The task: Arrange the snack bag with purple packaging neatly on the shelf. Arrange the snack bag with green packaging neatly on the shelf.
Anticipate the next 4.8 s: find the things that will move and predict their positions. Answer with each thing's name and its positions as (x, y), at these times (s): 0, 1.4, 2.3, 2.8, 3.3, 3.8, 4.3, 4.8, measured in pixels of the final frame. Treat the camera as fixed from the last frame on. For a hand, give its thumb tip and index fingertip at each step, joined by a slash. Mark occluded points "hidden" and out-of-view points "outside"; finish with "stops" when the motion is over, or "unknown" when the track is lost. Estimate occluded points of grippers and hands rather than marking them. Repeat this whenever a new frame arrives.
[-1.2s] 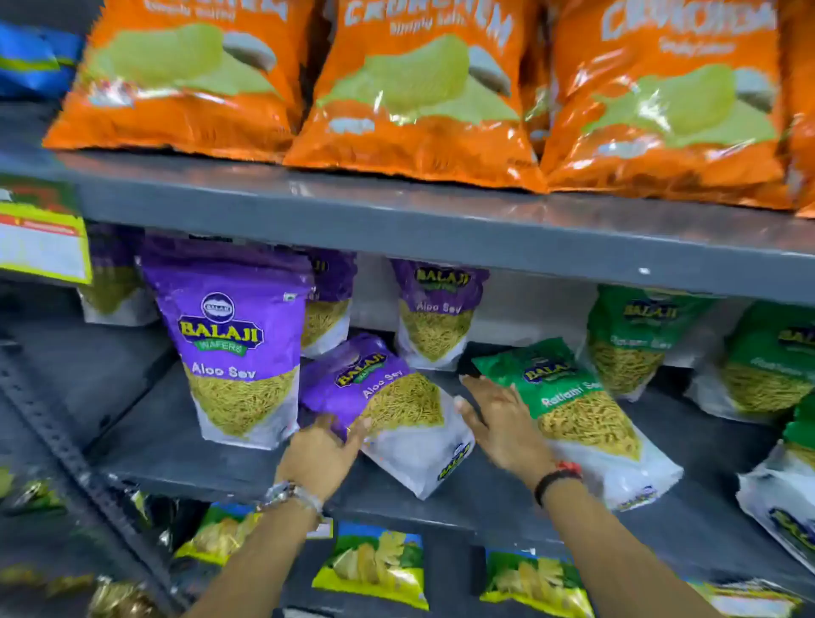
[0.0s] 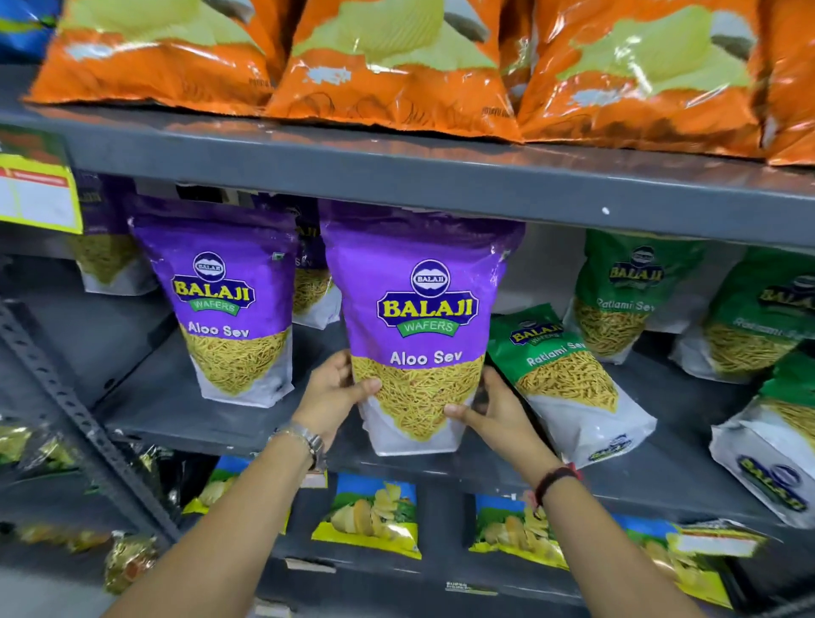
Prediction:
purple Balaji Aloo Sev bag: (419, 329) (365, 327) stops
green Balaji Ratlami Sev bag: (567, 385) (570, 368) (591, 339) stops
green Balaji Ratlami Sev bag: (777, 440) (777, 440) (777, 440) (777, 440) (745, 455) (804, 423) (798, 400) (780, 383)
left hand: (379, 382)/(376, 353) (553, 396)/(547, 384) (546, 374)/(540, 344) (624, 458)/(611, 459) outside/(771, 424) outside outside/(791, 405) (790, 452)/(748, 407)
right hand: (442, 406)/(458, 372) (606, 397)/(604, 399) (599, 399)/(606, 371) (746, 411)/(756, 384) outside outside outside outside

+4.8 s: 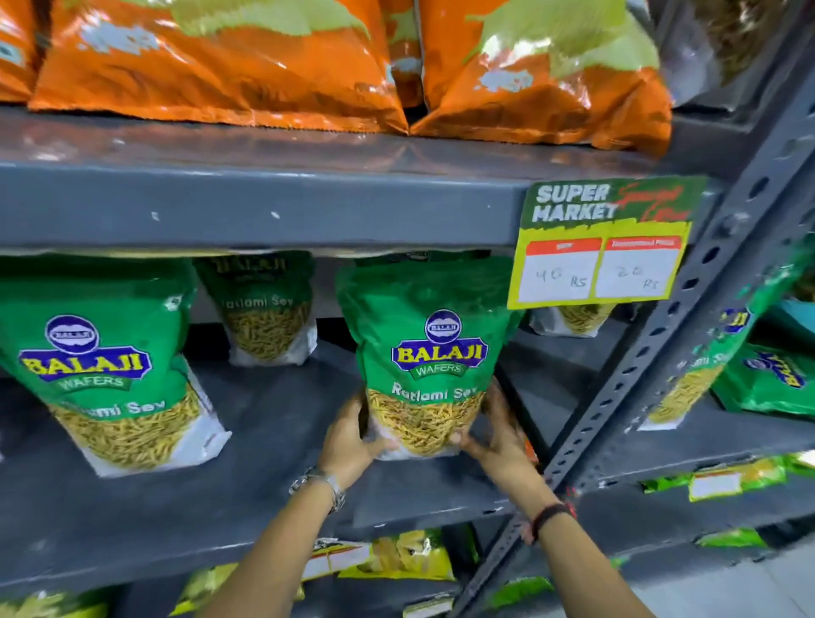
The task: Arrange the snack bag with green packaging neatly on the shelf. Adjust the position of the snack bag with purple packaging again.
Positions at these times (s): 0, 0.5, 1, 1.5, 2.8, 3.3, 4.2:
green Balaji Ratlami Sev bag: (99, 366) (99, 366) (99, 366) (99, 366) (257, 367) stops
green Balaji Ratlami Sev bag: (429, 359) (445, 365) (448, 366) (455, 364) stops
left hand: (398, 441)/(377, 396) (407, 458)/(380, 418) (406, 458)/(381, 417) (140, 470)/(138, 488) (233, 481)/(209, 450) (93, 517)/(60, 475) outside
right hand: (448, 436)/(478, 380) (451, 459)/(474, 407) (451, 460)/(470, 415) (303, 476)/(305, 463) (283, 472)/(306, 423) (156, 506)/(168, 460) outside

